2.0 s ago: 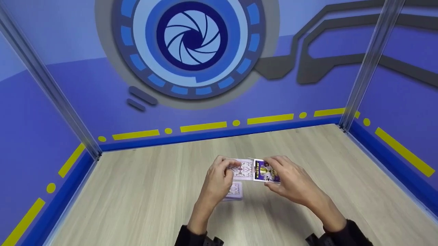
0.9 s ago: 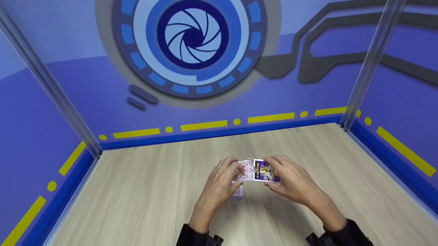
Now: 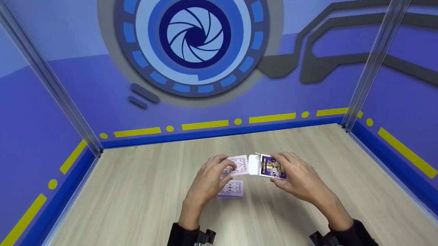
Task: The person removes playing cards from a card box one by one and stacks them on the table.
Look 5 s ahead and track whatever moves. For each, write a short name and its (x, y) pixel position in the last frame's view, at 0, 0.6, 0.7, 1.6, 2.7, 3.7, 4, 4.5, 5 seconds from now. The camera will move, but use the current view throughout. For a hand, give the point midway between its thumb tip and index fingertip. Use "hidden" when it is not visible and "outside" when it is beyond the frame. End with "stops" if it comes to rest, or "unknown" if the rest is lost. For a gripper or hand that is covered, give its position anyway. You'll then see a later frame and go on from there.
purple and white card box: (272, 167) (274, 165) (274, 165) (274, 167) (273, 166) (273, 167) (269, 169) (266, 173) (263, 175)
pink-backed playing card: (234, 165) (228, 173) (228, 175) (232, 187) stops
left hand: (236, 175) (229, 180) (229, 182) (231, 192) (231, 195) (242, 168) (253, 172) (251, 172) (250, 175)
right hand: (273, 170) (276, 168) (276, 168) (275, 169) (274, 169) (275, 170) (271, 173) (266, 176) (265, 178)

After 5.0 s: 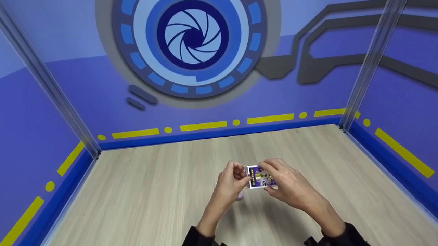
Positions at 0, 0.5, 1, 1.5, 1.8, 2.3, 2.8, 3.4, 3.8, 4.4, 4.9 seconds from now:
purple and white card box: (261, 176) (263, 175) (266, 172) (265, 173) (266, 172) (273, 167) stops
pink-backed playing card: hidden (246, 175) (242, 171) (240, 174) (241, 173) (236, 165) (231, 168) (231, 181) (231, 187) stops
left hand: (249, 176) (246, 176) (241, 174) (248, 181) (246, 180) (237, 174) (231, 176) (230, 186) (230, 192) (230, 196) (232, 196)
right hand: (264, 179) (264, 178) (267, 175) (266, 176) (267, 175) (274, 170) stops

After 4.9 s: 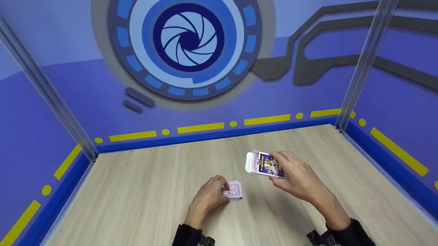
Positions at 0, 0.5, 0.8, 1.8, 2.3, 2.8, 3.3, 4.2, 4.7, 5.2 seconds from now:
purple and white card box: (270, 165) (270, 165) (269, 165) (269, 167) (267, 169) (264, 172) (263, 174) (265, 172) (267, 170) (272, 166)
pink-backed playing card: (256, 163) (255, 163) (255, 163) (254, 165) (252, 168) (247, 170) (245, 171) (239, 173) (237, 170) (228, 165)
left hand: (230, 197) (229, 192) (228, 193) (229, 190) (242, 169) (248, 173) (247, 175) (247, 181) (242, 179) (230, 174)
right hand: (272, 168) (272, 168) (271, 169) (270, 170) (269, 173) (265, 176) (264, 177) (265, 176) (268, 173) (274, 170)

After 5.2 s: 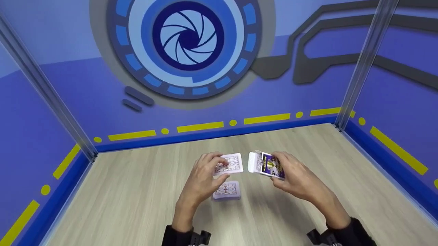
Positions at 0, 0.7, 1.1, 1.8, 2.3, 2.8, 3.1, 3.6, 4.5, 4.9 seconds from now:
purple and white card box: (272, 165) (267, 171) (268, 170) (268, 171) (268, 171) (268, 171) (268, 171) (267, 171) (262, 177) (262, 177)
pink-backed playing card: (229, 164) (226, 171) (228, 176) (228, 186) (229, 189) stops
left hand: (230, 173) (228, 179) (229, 184) (227, 191) (229, 195) (228, 195) (229, 190) (240, 169) (249, 177) (248, 179)
right hand: (274, 169) (270, 175) (271, 175) (271, 175) (270, 175) (270, 175) (270, 174) (270, 174) (263, 180) (263, 180)

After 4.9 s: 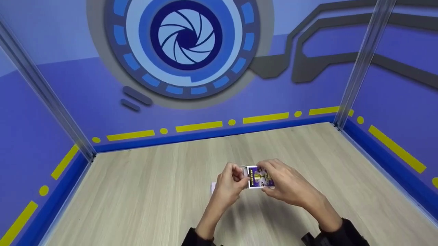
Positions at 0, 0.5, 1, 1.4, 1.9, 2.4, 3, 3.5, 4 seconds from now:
purple and white card box: (261, 176) (263, 174) (263, 174) (263, 173) (269, 168) stops
pink-backed playing card: (244, 175) (243, 174) (239, 174) (239, 173) (234, 167) (225, 166) (224, 180) (227, 185) (227, 188)
left hand: (247, 178) (241, 174) (245, 179) (246, 181) (237, 176) (226, 175) (225, 186) (227, 191) (226, 194)
right hand: (262, 179) (263, 177) (264, 176) (264, 176) (270, 171) stops

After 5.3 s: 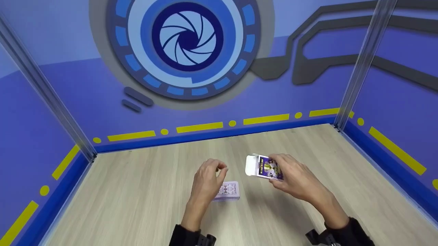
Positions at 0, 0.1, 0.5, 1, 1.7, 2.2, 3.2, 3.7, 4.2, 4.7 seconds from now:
purple and white card box: (270, 167) (270, 167) (266, 171) (263, 174) (264, 175) (264, 174) (265, 174) (272, 168) stops
pink-backed playing card: hidden hidden hidden hidden (245, 177) (243, 174) (240, 174) (237, 168) (227, 167) (227, 176)
left hand: (229, 171) (233, 168) (248, 172) (248, 175) (245, 177) (246, 176) (250, 181) (239, 176) (227, 175) (227, 183)
right hand: (271, 171) (271, 171) (267, 174) (264, 177) (265, 178) (265, 177) (266, 176) (273, 171) stops

